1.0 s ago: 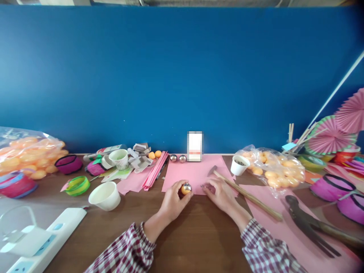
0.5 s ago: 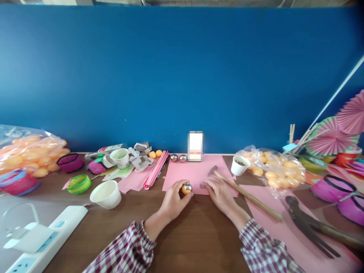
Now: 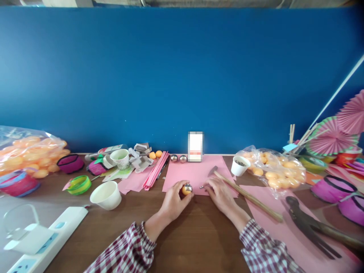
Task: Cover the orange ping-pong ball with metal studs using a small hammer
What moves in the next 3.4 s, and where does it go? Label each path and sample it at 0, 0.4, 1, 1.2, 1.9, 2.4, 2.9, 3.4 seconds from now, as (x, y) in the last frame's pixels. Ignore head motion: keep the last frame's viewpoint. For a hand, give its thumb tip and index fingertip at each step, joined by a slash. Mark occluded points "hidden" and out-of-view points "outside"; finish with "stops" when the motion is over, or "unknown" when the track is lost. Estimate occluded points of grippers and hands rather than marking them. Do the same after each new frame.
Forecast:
small metal stud: (202, 187) (202, 187) (203, 188) (203, 188) (196, 186) (195, 187) stops
right hand: (206, 185)/(204, 188) (206, 185)/(203, 185) (205, 186)/(203, 189) (206, 186)/(205, 189) (199, 187)/(197, 189) (197, 188)/(196, 190) (195, 189)/(195, 193) (196, 189)/(194, 190)

